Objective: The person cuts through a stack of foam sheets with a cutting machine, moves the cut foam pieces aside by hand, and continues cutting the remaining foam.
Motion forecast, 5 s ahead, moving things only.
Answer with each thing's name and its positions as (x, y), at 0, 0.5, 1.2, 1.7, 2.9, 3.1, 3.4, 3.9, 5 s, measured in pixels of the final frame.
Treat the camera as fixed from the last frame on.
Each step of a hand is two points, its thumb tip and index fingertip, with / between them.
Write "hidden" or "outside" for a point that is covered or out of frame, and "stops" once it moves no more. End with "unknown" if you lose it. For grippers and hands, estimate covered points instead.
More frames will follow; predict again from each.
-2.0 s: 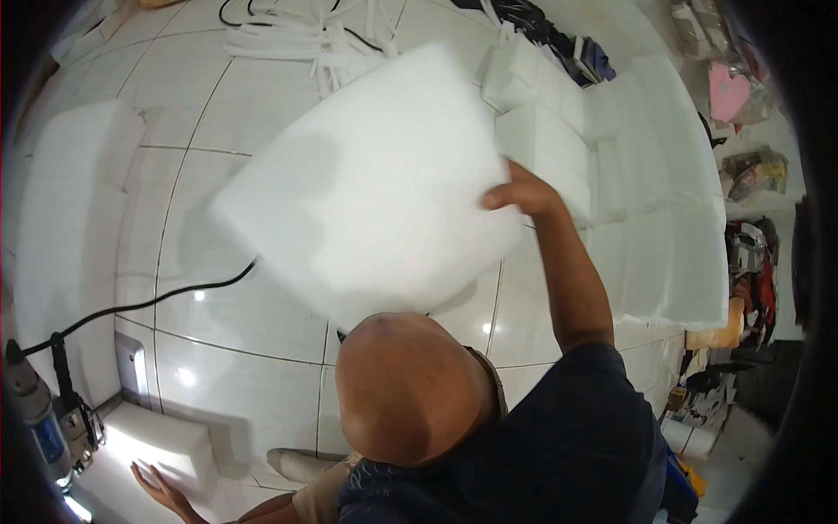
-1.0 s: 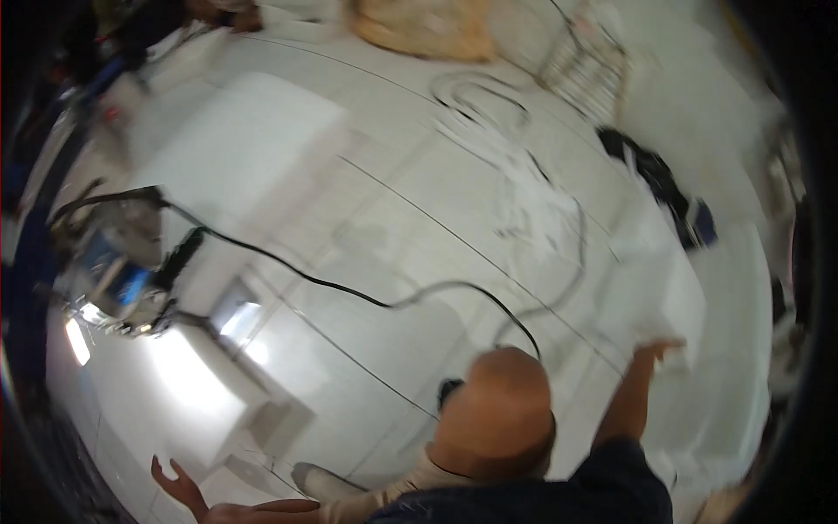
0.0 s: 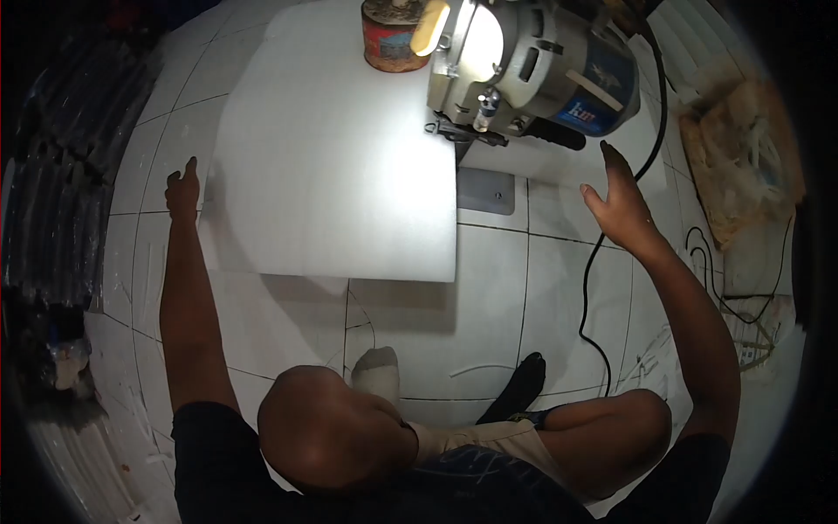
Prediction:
electric cutting machine: (537, 72) (545, 72) (552, 78) (555, 75) (539, 66) (540, 62) (532, 57) (531, 52) (542, 65)
left hand: (193, 159)/(176, 174) (223, 153)/(206, 177) (228, 155)/(205, 181) (234, 154)/(208, 179) (261, 142)/(230, 168) (268, 139)/(237, 166) (274, 138)/(240, 164) (281, 135)/(243, 162) (310, 133)/(269, 157)
right hand: (586, 183)/(605, 141) (546, 143)/(546, 126) (540, 138)/(529, 112) (544, 144)/(538, 119) (537, 131)/(531, 118) (537, 132)/(531, 117) (527, 136)/(522, 117) (532, 137)/(529, 123) (530, 136)/(538, 124)

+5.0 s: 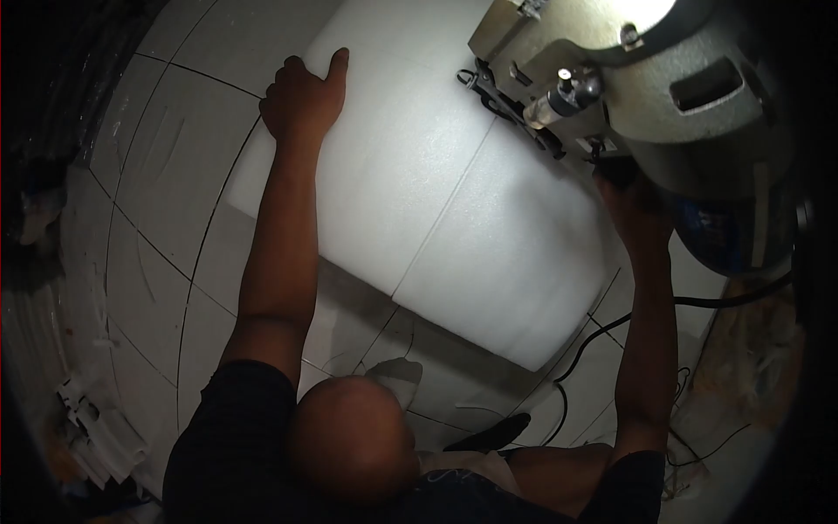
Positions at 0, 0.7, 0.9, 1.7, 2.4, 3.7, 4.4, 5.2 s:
electric cutting machine: (661, 92) (668, 101) (656, 79) (659, 67) (643, 65) (658, 79) (660, 84) outside
white foam block: (377, 177) (377, 177) (377, 177) (377, 177) (377, 177) (377, 177) (377, 177) (468, 222)
left hand: (343, 57)/(294, 71) (346, 62)/(299, 74) (317, 75)/(278, 80) (316, 93)/(290, 125) (350, 109)/(316, 140) (409, 142)/(366, 166) (436, 155)/(388, 177) (412, 130)/(351, 132)
right hand: (609, 166)/(626, 158) (592, 171)/(603, 142) (596, 172)/(595, 151) (578, 171)/(586, 153) (571, 160)/(596, 137) (563, 148)/(573, 134) (555, 129)/(582, 102) (612, 441)/(630, 420)

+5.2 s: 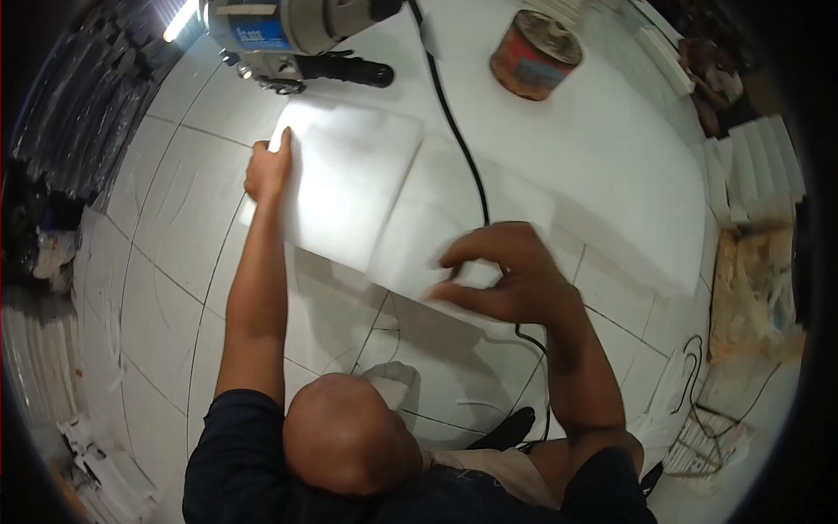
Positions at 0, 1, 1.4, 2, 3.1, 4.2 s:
white foam block: (458, 216) (435, 230) (480, 261) (670, 273) outside hidden
white foam block: (343, 181) (304, 182) (303, 204) hidden hidden (594, 161)
left hand: (286, 132)/(264, 148) (279, 222)/(300, 213) (267, 249)/(291, 233) unknown
right hand: (444, 271)/(453, 241) (503, 239)/(493, 228) (542, 261)/(528, 253) (661, 300)/(702, 252) outside (609, 482)/(625, 478)

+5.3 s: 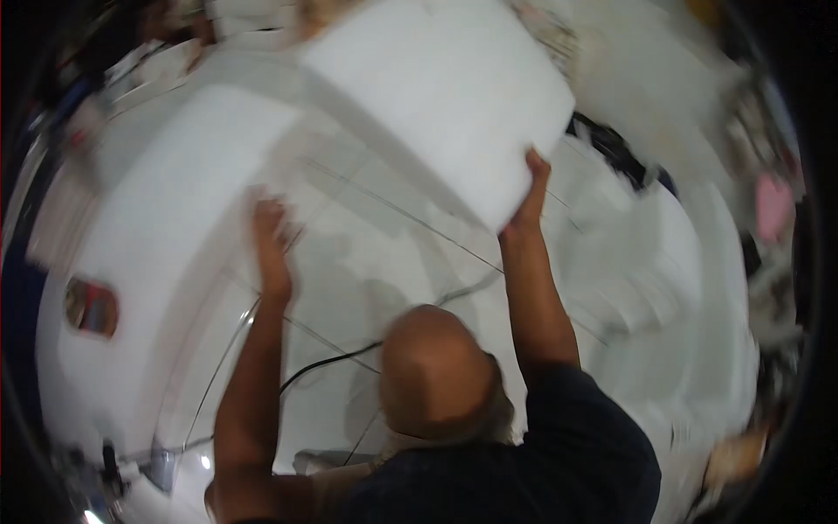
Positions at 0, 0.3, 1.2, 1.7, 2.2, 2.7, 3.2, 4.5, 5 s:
white foam block: (445, 105) (699, 120) (697, 225) hidden hidden hidden hidden hidden hidden
left hand: (274, 220)/(261, 197) (193, 215)/(204, 208) (194, 221)/(201, 214) (36, 347)/(43, 333) outside outside outside outside/(218, 514) (277, 413)/(265, 391)
right hand: (533, 149)/(511, 138) (724, 182)/(713, 170) (717, 236)/(741, 265) (353, 218)/(337, 192) outside outside/(122, 519) (126, 507)/(107, 494) (147, 487)/(146, 484) (157, 439)/(158, 438)

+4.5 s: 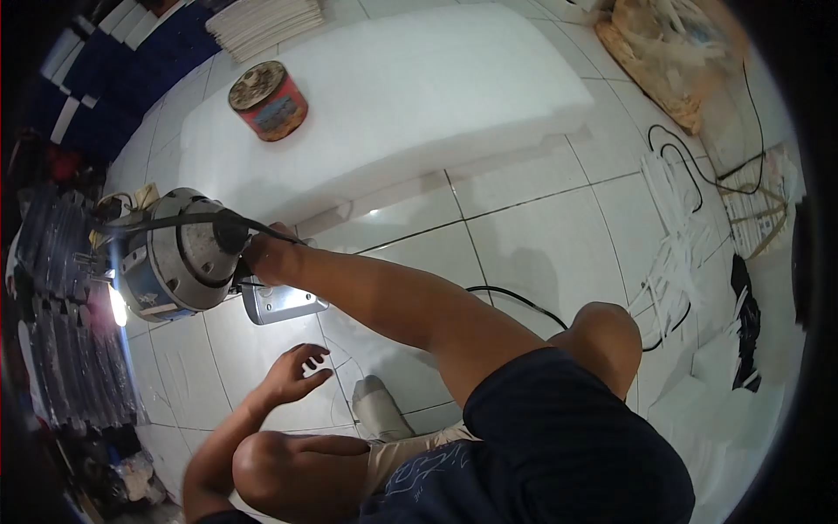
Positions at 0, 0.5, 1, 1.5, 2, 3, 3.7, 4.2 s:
electric cutting machine: (177, 255) (265, 211) (375, 161) (489, 141) (568, 134) (664, 147) (672, 125) (671, 118)
left hand: (332, 373)/(327, 352) (534, 308)/(536, 282) (475, 326)/(469, 303) (446, 287)/(416, 286) (478, 273)/(462, 267) (512, 285)/(512, 275) (263, 208)/(256, 211) (284, 234)/(290, 265)
right hand: (267, 268)/(265, 264) (365, 235)/(361, 235) (444, 211)/(430, 188) (523, 204)/(514, 168) (569, 196)/(566, 171) (644, 200)/(653, 196) (650, 163)/(659, 166) (644, 159)/(660, 164)

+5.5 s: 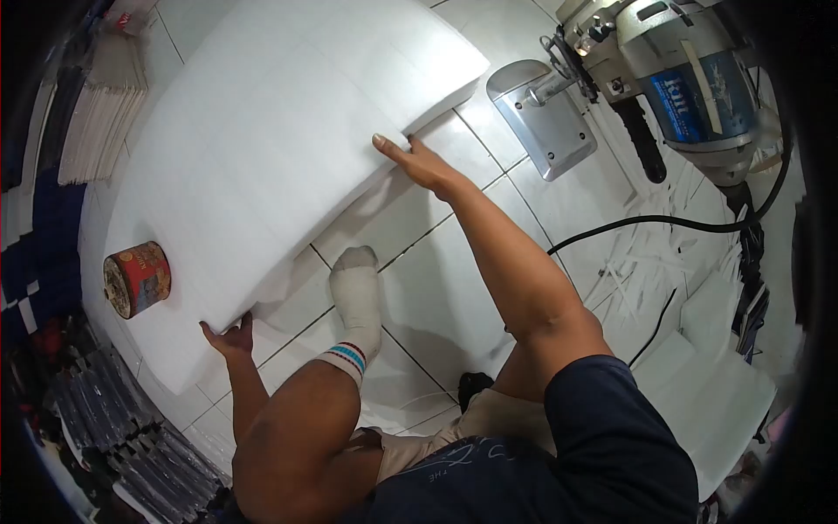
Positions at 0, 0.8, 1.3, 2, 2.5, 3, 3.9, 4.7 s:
long stack of white foam sheets: (281, 157) (280, 154) (279, 154) (274, 160) (286, 165) (281, 166) (274, 170) (262, 173)
left hand: (200, 320)/(216, 309) (199, 319)/(214, 304) (198, 320)/(214, 305) (198, 320)/(212, 309) (200, 319)/(213, 307) (198, 320)/(217, 309) (198, 320)/(214, 312) (204, 304)/(188, 304)
right hand: (380, 139)/(410, 145) (465, 53)/(469, 64) (466, 59)/(479, 72) (430, 82)/(431, 98) (429, 82)/(429, 95) (424, 104)/(435, 114) (404, 197)/(415, 191) (396, 167)/(413, 141)

